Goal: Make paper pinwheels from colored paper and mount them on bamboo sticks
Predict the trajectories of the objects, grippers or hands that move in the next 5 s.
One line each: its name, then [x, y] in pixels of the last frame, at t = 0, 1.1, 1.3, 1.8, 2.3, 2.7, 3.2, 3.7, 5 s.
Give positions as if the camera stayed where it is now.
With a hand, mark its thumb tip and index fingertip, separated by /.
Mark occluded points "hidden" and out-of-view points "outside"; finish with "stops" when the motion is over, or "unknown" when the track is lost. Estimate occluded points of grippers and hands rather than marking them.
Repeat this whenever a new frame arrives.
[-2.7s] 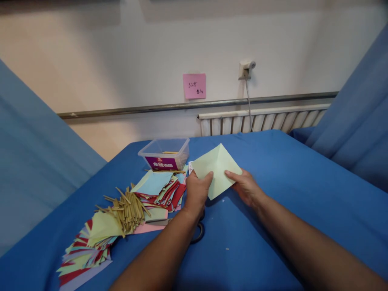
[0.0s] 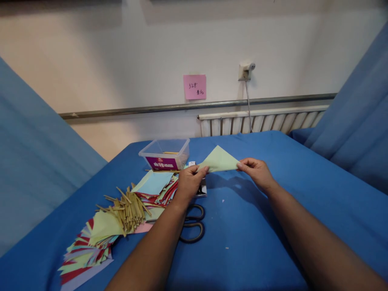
light green square paper: [219, 161] [226, 170] [226, 171] [224, 184] [222, 186] [223, 187] [223, 189] [219, 177] [214, 167]
left hand: [209, 168]/[205, 175] [215, 170]/[208, 170] [215, 170]/[207, 173] [223, 179]/[220, 183] [223, 179]/[218, 187] [223, 178]/[221, 183] [224, 180]/[221, 184] [217, 177]/[214, 178] [211, 168]/[208, 168]
right hand: [237, 165]/[239, 168] [232, 168]/[238, 175] [231, 168]/[238, 176] [224, 182]/[230, 187] [224, 181]/[228, 187] [223, 183]/[227, 188] [225, 183]/[227, 189] [232, 167]/[232, 164] [247, 155]/[241, 162]

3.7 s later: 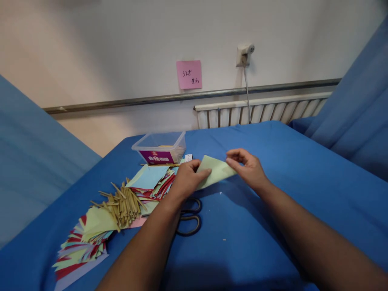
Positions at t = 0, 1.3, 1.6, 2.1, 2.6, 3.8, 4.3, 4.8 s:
light green square paper: [214, 171] [209, 160] [210, 160] [216, 173] [220, 160] [215, 166] [213, 166] [219, 166]
left hand: [212, 170]/[209, 172] [206, 161]/[203, 161] [204, 162]/[201, 164] [210, 173]/[208, 178] [213, 165]/[207, 156] [221, 173]/[217, 175] [195, 159]/[192, 164] [211, 168]/[209, 172]
right hand: [228, 159]/[228, 156] [244, 146]/[238, 154] [230, 156]/[232, 160] [218, 176]/[217, 169] [224, 163]/[223, 160] [219, 168]/[220, 168] [219, 168]/[221, 172] [220, 167]/[222, 169]

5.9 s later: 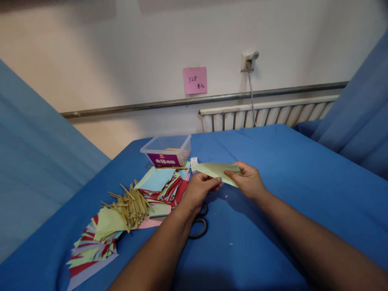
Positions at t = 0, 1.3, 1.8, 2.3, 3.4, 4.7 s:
light green square paper: [219, 171] [209, 160] [217, 162] [234, 154] [222, 161] [231, 159]
left hand: [225, 179]/[223, 183] [214, 170]/[212, 172] [219, 172]/[217, 177] [194, 161]/[192, 166] [209, 165]/[216, 169] [216, 170]/[211, 166]
right hand: [225, 172]/[228, 175] [238, 161]/[241, 165] [219, 174]/[218, 179] [234, 164]/[236, 170] [230, 169]/[230, 170] [233, 164]/[232, 167]

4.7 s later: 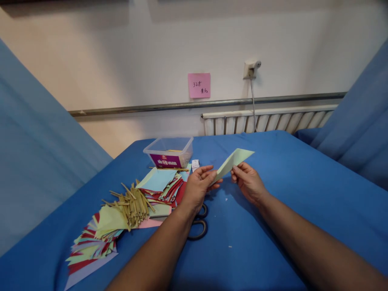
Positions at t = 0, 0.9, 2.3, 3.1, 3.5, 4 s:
light green square paper: [232, 162] [230, 171] [220, 167] [217, 165] [198, 154] [197, 153]
dark-handled scissors: [195, 221] [195, 221] [195, 221] [195, 221] [187, 223] [208, 227]
left hand: [218, 172]/[213, 168] [213, 175]/[212, 169] [212, 169]/[214, 166] [210, 169]/[209, 165] [192, 161]/[190, 158] [191, 160]/[189, 156]
right hand: [234, 167]/[233, 169] [249, 156]/[231, 160] [233, 167]/[232, 162] [241, 161]/[236, 162] [199, 221]/[193, 219] [226, 234]/[219, 226]

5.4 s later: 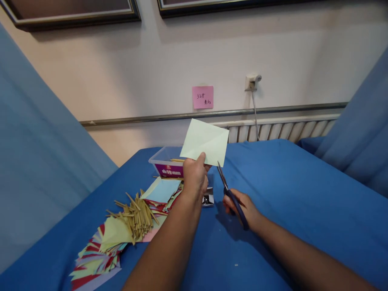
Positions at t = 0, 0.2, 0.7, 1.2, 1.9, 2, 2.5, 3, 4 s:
light green square paper: [206, 142] [199, 150] [196, 150] [192, 151] stops
dark-handled scissors: [228, 192] [228, 194] [225, 198] stops
left hand: [208, 151]/[206, 150] [202, 161]/[196, 154] [199, 159]/[193, 152] [192, 163]/[189, 156] stops
right hand: [224, 198]/[225, 204] [224, 199]/[225, 206] [222, 205]/[227, 211] [222, 205]/[227, 212] stops

